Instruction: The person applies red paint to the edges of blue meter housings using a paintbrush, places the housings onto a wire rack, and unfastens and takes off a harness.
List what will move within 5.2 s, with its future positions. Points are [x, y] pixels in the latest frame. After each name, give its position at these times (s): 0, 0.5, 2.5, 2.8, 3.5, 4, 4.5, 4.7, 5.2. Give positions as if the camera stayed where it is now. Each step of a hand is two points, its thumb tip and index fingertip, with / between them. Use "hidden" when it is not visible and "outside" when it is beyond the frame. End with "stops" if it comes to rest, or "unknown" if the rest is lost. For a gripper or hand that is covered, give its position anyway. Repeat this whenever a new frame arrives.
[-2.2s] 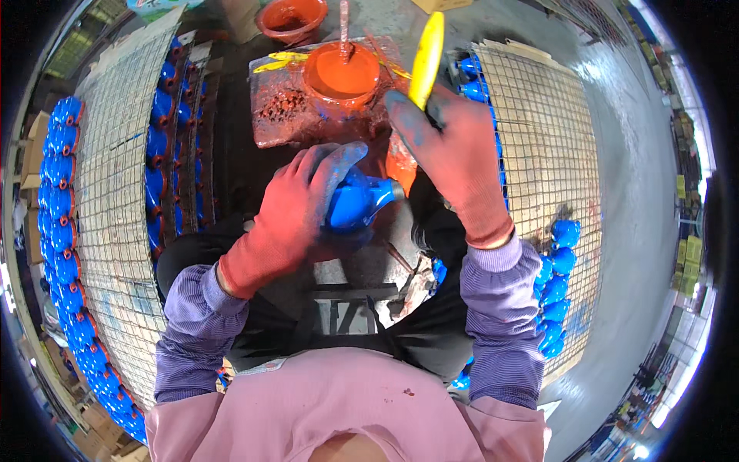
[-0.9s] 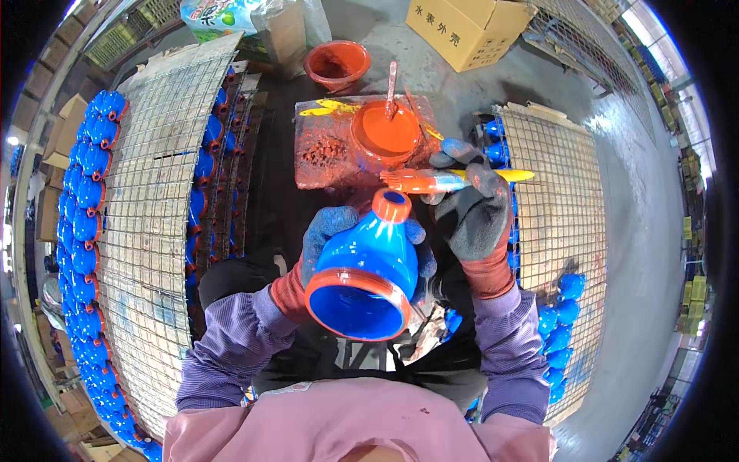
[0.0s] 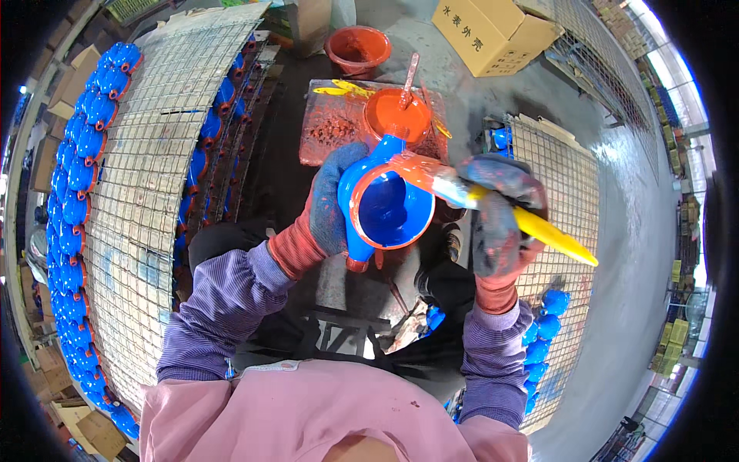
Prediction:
yellow-handled paintbrush: [485, 202] [463, 209] [346, 358] [445, 320] [417, 231] [391, 234] [428, 224] [547, 231] [524, 304]
blue meter housing: [383, 202] [291, 150] [316, 431] hidden [99, 390] [114, 395] [106, 391] hidden hidden
left hand: [365, 191]/[362, 156] [303, 113]/[342, 97] [222, 132]/[311, 102] [199, 285]/[412, 212] [119, 370]/[91, 366] [126, 398]/[102, 389] [111, 386]/[93, 383] [80, 357]/[67, 346] [322, 279]/[342, 225]
right hand: [487, 196]/[501, 175] [466, 208]/[476, 192] [334, 344]/[349, 351] [425, 323]/[455, 306] [405, 226]/[403, 202] [376, 217]/[363, 196] [423, 232]/[418, 194] [535, 240]/[539, 216] [512, 314]/[518, 304]

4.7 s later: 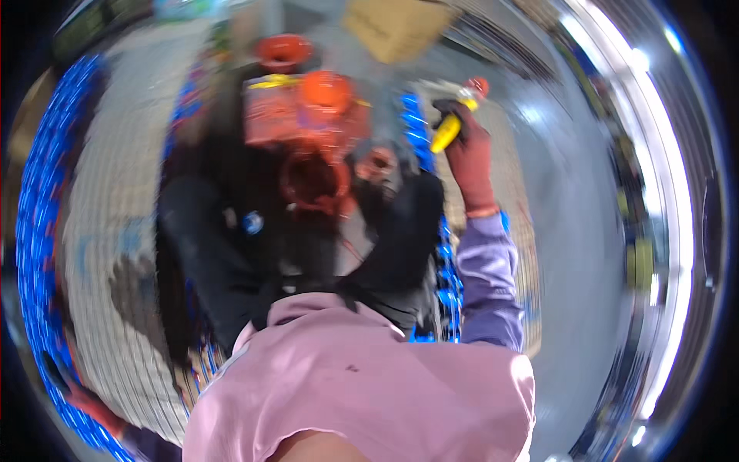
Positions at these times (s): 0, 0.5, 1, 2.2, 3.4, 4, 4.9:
yellow-handled paintbrush: [455, 119] [473, 229] [502, 225] [370, 84] [410, 82] [418, 94] [396, 117]
blue meter housing: [490, 249] [490, 249] [479, 225] [243, 38] [287, 53] [364, 157] [323, 94]
left hand: [61, 360]/[47, 350] [307, 166]/[318, 122] [358, 181]/[362, 155] [201, 45]/[263, 25] [271, 63]/[291, 56] [365, 147]/[371, 119] [339, 107]/[326, 92]
right hand: [450, 130]/[445, 109] [465, 241]/[468, 230] [487, 225]/[492, 218] [364, 87]/[363, 80] [426, 77]/[410, 76] [408, 88]/[403, 92] [377, 136]/[382, 108]

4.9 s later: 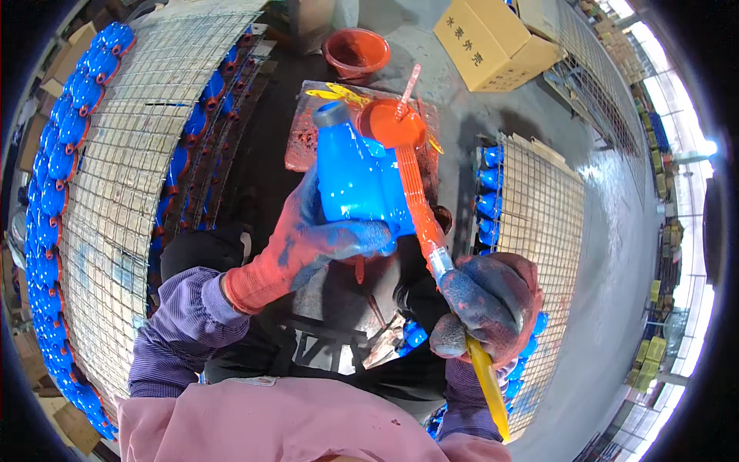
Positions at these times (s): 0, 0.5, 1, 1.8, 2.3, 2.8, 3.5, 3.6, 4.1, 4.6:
yellow-handled paintbrush: [460, 306] [490, 264] [519, 208] [484, 230] [493, 218] [499, 188] [465, 196] [449, 198] [457, 235] [472, 213]
blue meter housing: [364, 179] [358, 189] [366, 210] [383, 238] [373, 248] [356, 180] [378, 251] [381, 259] [379, 238] [369, 249]
left hand: [378, 232]/[371, 172] [297, 140]/[394, 169] [357, 221]/[376, 180] [375, 271]/[386, 198] [345, 193]/[387, 197] [280, 137]/[371, 149] [385, 278]/[390, 217] [385, 283]/[394, 224] [381, 267]/[382, 206] [364, 217]/[381, 199]
right hand: [419, 317]/[443, 290] [486, 297]/[512, 243] [524, 193]/[510, 181] [451, 222]/[457, 208] [507, 217]/[501, 190] [518, 190]/[502, 166] [454, 185]/[452, 197] [441, 190]/[443, 204] [419, 240]/[425, 217] [481, 208]/[478, 181]

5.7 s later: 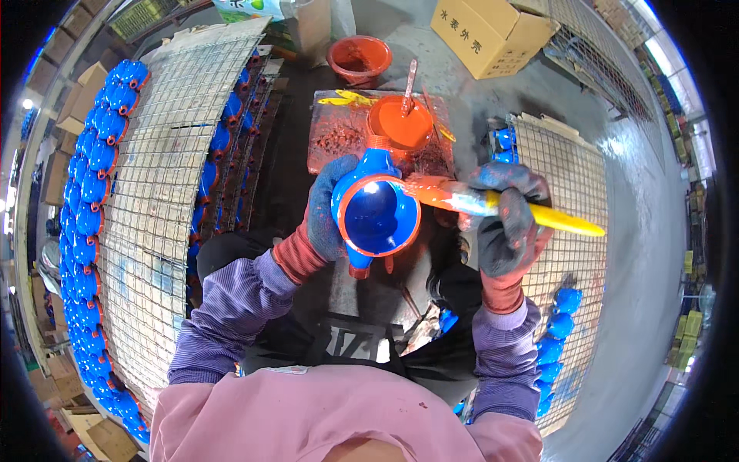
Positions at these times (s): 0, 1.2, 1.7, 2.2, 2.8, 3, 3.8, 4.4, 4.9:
yellow-handled paintbrush: [499, 204] [381, 230] [471, 240] [413, 217] [504, 208] [588, 227] [548, 295] [583, 281] [595, 184]
blue meter housing: [374, 211] [327, 120] [130, 199] [118, 376] [113, 371] hidden hidden hidden hidden
blue meter housing: [567, 300] [567, 300] [567, 300] [567, 300] [567, 300] [567, 300] [567, 300] [563, 282] [449, 286]
left hand: [348, 173]/[382, 170] [288, 105]/[318, 91] [135, 214]/[121, 188] [132, 377]/[104, 371] [120, 367]/[100, 357] [104, 366]/[95, 358] [288, 263]/[271, 209] [401, 249]/[406, 197] [379, 202]/[482, 223]
right hand: [505, 201]/[500, 179] [371, 236]/[375, 212] [467, 248]/[480, 226] [386, 212]/[388, 188] [473, 224]/[479, 186] [583, 229]/[596, 196] [536, 309]/[537, 302] [571, 280]/[578, 272] [569, 202]/[593, 147]

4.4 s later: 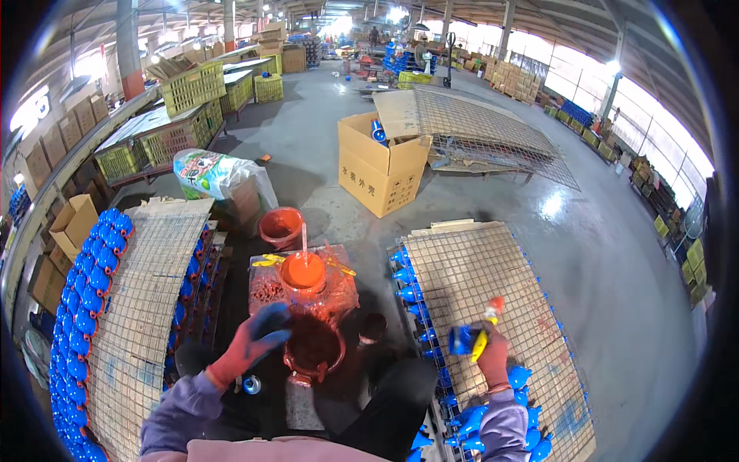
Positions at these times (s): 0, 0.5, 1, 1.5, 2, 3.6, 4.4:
yellow-handled paintbrush: [485, 330] [331, 258] [301, 277] [313, 275] [317, 279] [300, 325] [319, 290]
blue meter housing: [466, 341] [279, 332] [186, 264] [185, 259] [194, 258] [265, 299] [247, 301]
left hand: [284, 337]/[283, 309] [247, 299]/[305, 305] [173, 268]/[206, 249] [166, 263]/[196, 247] [191, 268]/[210, 256] [276, 325]/[262, 285] [226, 294]/[270, 298]
right hand: [474, 336]/[475, 326] [322, 274]/[324, 242] [299, 284]/[297, 270] [308, 281]/[311, 274] [318, 282]/[316, 275] [292, 330]/[284, 308] [320, 289]/[319, 277]

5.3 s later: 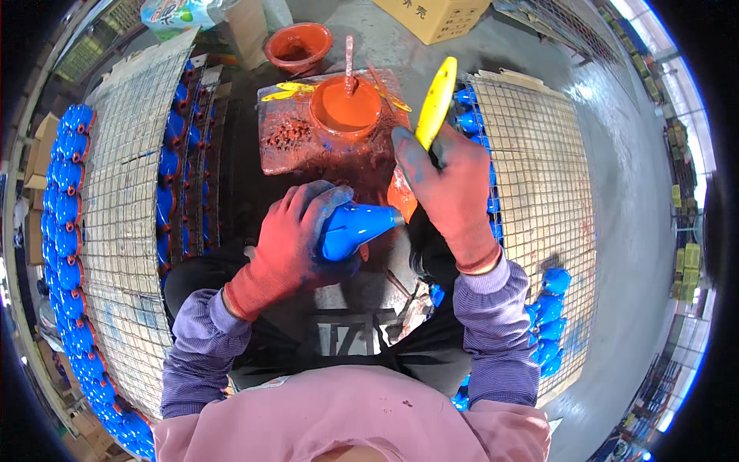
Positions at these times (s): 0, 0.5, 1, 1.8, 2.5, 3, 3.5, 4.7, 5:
yellow-handled paintbrush: [423, 141] [433, 183] [427, 142] [433, 136] [393, 176] [413, 153] [420, 154] [418, 192] [407, 187]
blue meter housing: [352, 230] [337, 211] [284, 215] [327, 218] [341, 213] [334, 221] [313, 266] [300, 174] [279, 146]
left hand: [353, 257]/[344, 189] [344, 233]/[327, 178] [253, 181]/[341, 180] [325, 214]/[328, 172] [353, 236]/[333, 181] [297, 188]/[334, 182] [285, 203]/[361, 214] [248, 160]/[274, 135] [227, 133]/[272, 109]
right hand: [397, 142]/[414, 138] [404, 177]/[412, 155] [431, 136]/[419, 119] [426, 118]/[415, 132] [364, 185]/[374, 168] [411, 147]/[405, 122] [442, 146]/[407, 119] [412, 185]/[417, 162] [417, 192]/[400, 165]

